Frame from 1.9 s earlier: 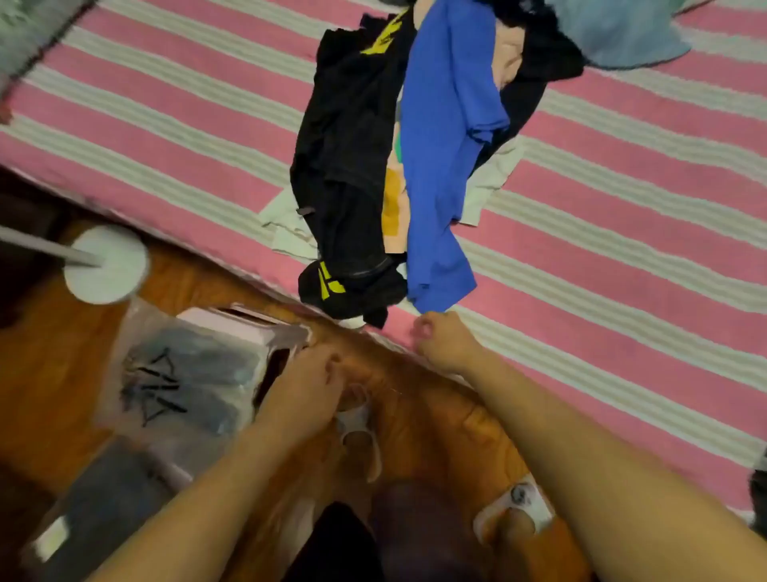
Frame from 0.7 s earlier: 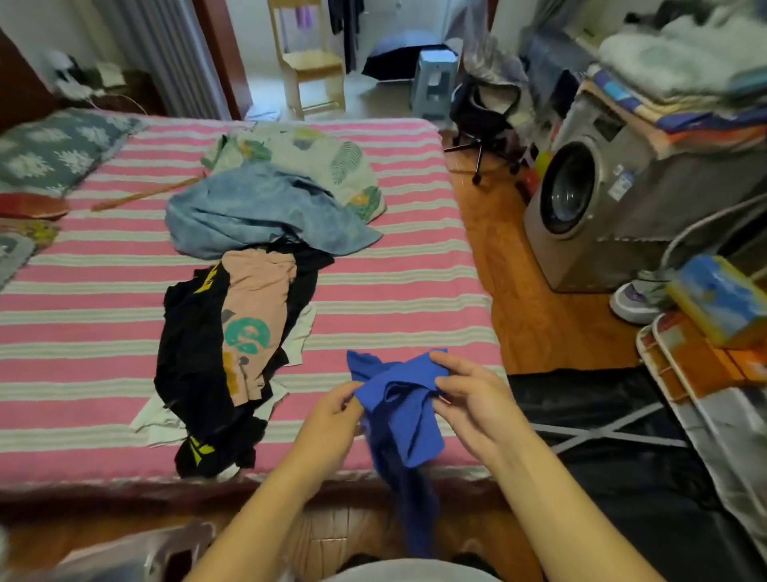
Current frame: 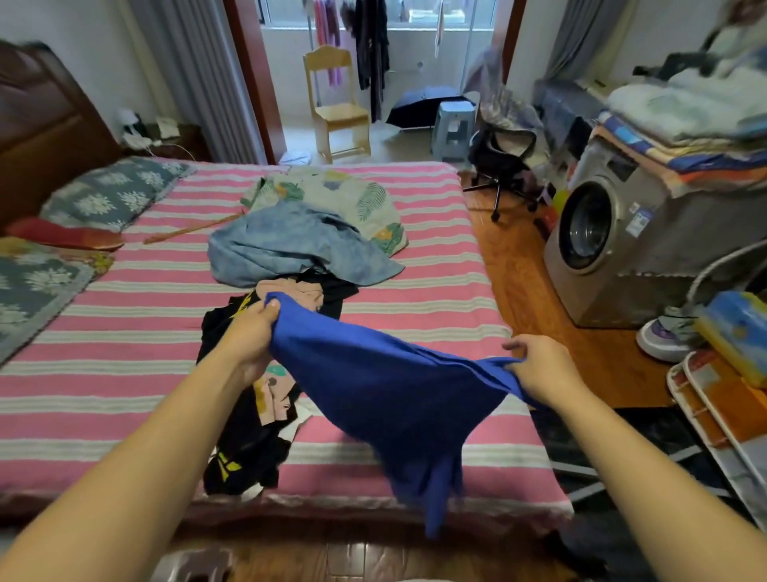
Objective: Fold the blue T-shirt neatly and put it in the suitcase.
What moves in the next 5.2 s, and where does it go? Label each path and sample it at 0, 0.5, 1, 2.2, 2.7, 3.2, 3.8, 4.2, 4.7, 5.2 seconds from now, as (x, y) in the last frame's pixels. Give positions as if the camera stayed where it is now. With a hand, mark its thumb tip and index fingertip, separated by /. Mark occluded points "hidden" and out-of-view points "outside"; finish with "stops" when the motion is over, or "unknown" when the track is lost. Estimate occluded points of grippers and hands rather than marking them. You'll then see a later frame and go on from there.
blue T-shirt: (398, 396) (412, 450) (396, 455) (360, 469) (405, 453) (383, 404) (372, 389) (381, 456) (382, 478) (382, 449)
left hand: (279, 303)/(296, 304) (295, 444)/(294, 454) (378, 472)/(364, 485) (309, 420)/(278, 432) (390, 394)/(370, 392) (279, 261)/(270, 266) (190, 448)/(191, 438) (201, 550)/(214, 523) (220, 576)/(222, 579) (243, 456)/(259, 449)
right hand: (509, 366)/(503, 349) (529, 452)/(518, 451) (397, 495)/(398, 449) (403, 447)/(403, 437) (412, 371)/(423, 367) (474, 407)/(465, 409) (500, 379)/(493, 366) (554, 487)/(535, 471) (551, 531)/(555, 525) (528, 435)/(515, 432)

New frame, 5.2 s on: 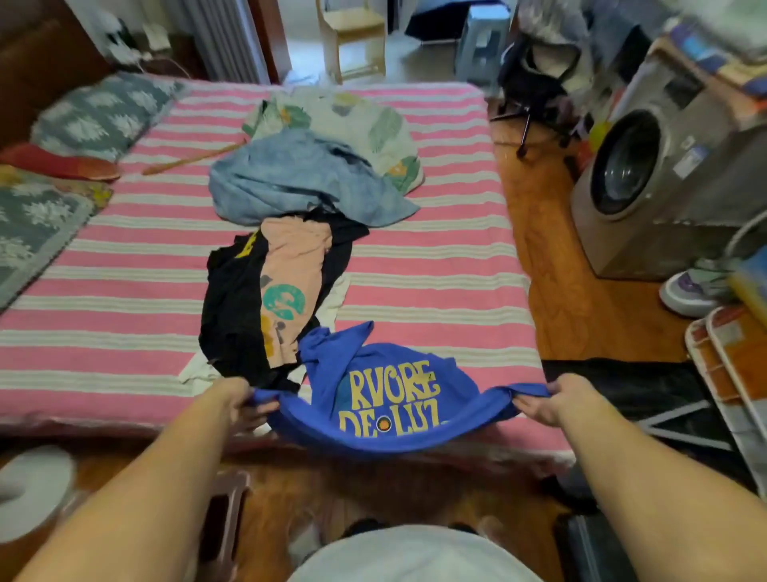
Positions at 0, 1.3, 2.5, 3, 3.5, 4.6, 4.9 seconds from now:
blue T-shirt: (389, 398) (425, 325) (431, 331) (428, 300) (435, 285) (418, 309) (424, 294)
left hand: (249, 401)/(265, 395) (311, 402)/(313, 397) (431, 310)/(429, 304) (470, 283)/(459, 267) (470, 283)/(458, 267) (422, 287)/(421, 293) (405, 254)/(406, 255)
right hand: (544, 393)/(529, 389) (539, 412)/(535, 406) (539, 300)/(536, 305) (524, 272)/(518, 280) (553, 259)/(554, 266) (497, 298)/(492, 296) (481, 265)/(473, 264)

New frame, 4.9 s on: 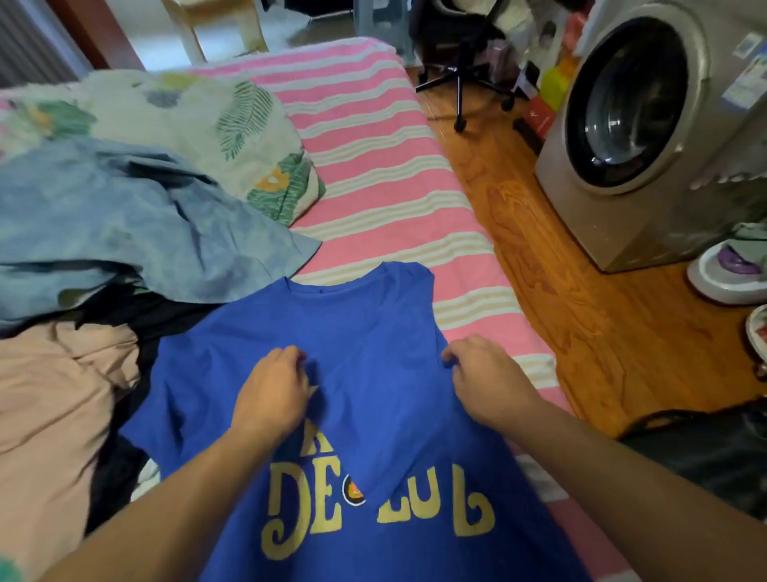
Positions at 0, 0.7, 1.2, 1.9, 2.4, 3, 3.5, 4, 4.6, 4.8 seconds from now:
blue T-shirt: (354, 450) (335, 401) (342, 424) (370, 544) outside (294, 542) (303, 509) (301, 524) (308, 513) (304, 510)
left hand: (293, 365)/(300, 361) (283, 304)/(285, 277) (284, 318)/(290, 290) (357, 430)/(359, 432) (223, 310)/(230, 311) outside outside outside outside outside
right hand: (465, 363)/(446, 359) (392, 251)/(401, 259) (416, 342)/(413, 322) outside outside outside outside outside outside outside

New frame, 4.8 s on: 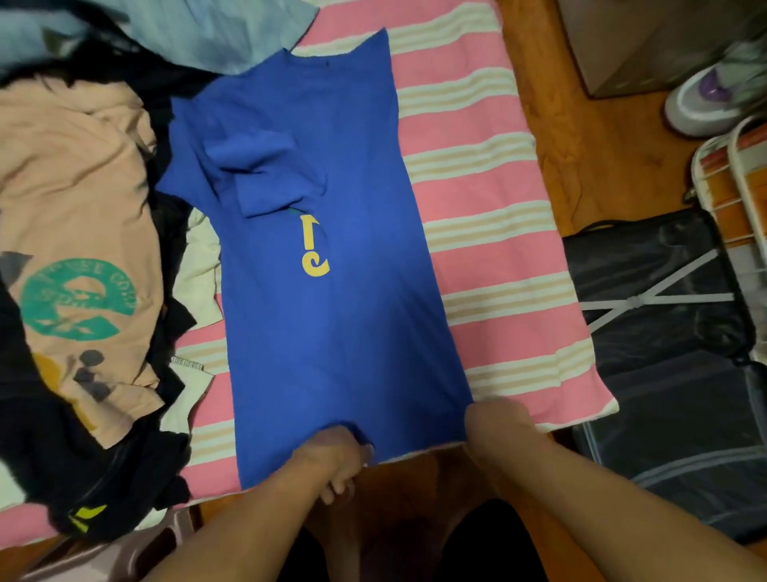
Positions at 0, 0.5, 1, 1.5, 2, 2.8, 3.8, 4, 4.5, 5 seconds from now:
blue T-shirt: (326, 258) (321, 248) (307, 214) (321, 212) (317, 213) (318, 215) (331, 181) (334, 177) (321, 188) (311, 206)
left hand: (369, 442)/(348, 468) (253, 189)/(250, 208) (247, 199)/(239, 222) (210, 138)/(199, 142) (212, 145)/(206, 149) (204, 139)/(202, 149) (354, 73)/(357, 83) (364, 77)/(364, 70) (291, 89)/(283, 95) (180, 177)/(175, 196)
right hand: (482, 435)/(481, 425) (361, 194)/(359, 187) (318, 243)/(301, 205) (307, 239)/(303, 220) (334, 241)/(315, 222) (301, 239)/(280, 227) (402, 179)/(402, 181) (404, 181)/(407, 180) (389, 131)/(405, 136) (319, 181)/(326, 157)

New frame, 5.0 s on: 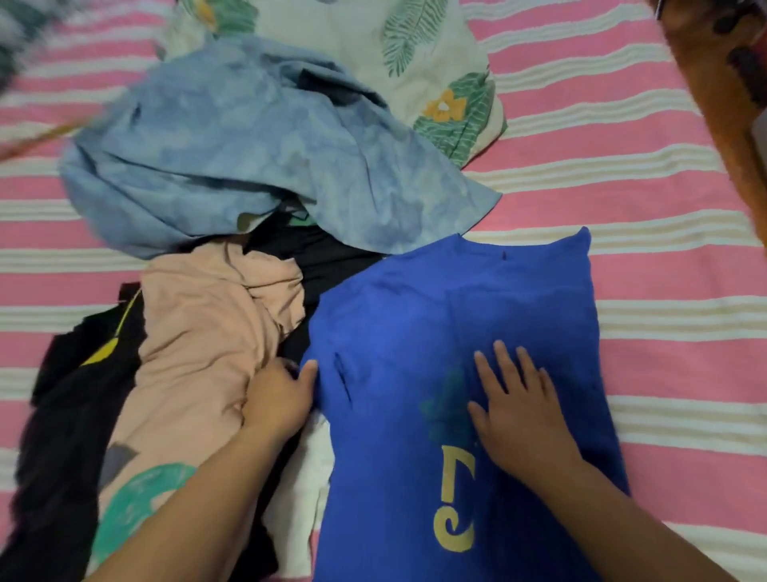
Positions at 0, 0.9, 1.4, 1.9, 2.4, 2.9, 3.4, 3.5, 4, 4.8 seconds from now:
blue T-shirt: (455, 432) (484, 475) (486, 470) (483, 478) (465, 528) outside outside outside (557, 524) (554, 568)
left hand: (313, 363)/(302, 379) (394, 490)/(400, 453) (428, 433)/(440, 422) (421, 465)/(436, 456) outside outside outside outside outside outside
right hand: (473, 402)/(483, 361) (548, 441)/(543, 414) (456, 354)/(465, 358) (462, 340)/(454, 358) (433, 396)/(461, 401) (431, 330)/(425, 318) (704, 318)/(736, 328) (705, 339)/(720, 349) (722, 489)/(699, 466) outside

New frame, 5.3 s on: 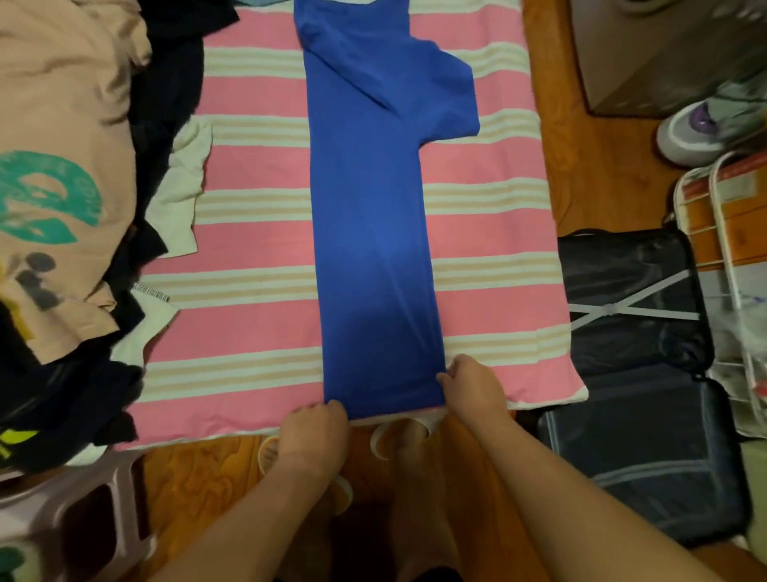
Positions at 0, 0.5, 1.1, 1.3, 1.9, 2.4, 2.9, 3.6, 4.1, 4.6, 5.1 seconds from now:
blue T-shirt: (374, 210) (380, 217) (373, 161) (375, 138) (375, 132) (383, 95) (370, 141) (370, 155) (375, 161) (372, 207) (372, 218)
left hand: (335, 419)/(335, 418) (370, 225)/(364, 214) (364, 191)/(372, 153) (357, 93)/(341, 83) (388, 72)/(364, 29) (338, 30)/(368, 53) (349, 87)/(345, 72) (383, 134)/(391, 132) (377, 163)/(368, 148) (341, 305)/(341, 252) (358, 393)/(368, 369)
right hand: (440, 371)/(450, 377) (488, 134)/(489, 134) (440, 46)/(434, 72) (450, 33)/(439, 57) (466, 100)/(470, 109) (404, 36)/outside (405, 45)/(404, 15) (405, 30)/(409, 31) (410, 31)/(415, 32) (417, 150)/(419, 150) (411, 172)/(421, 170)

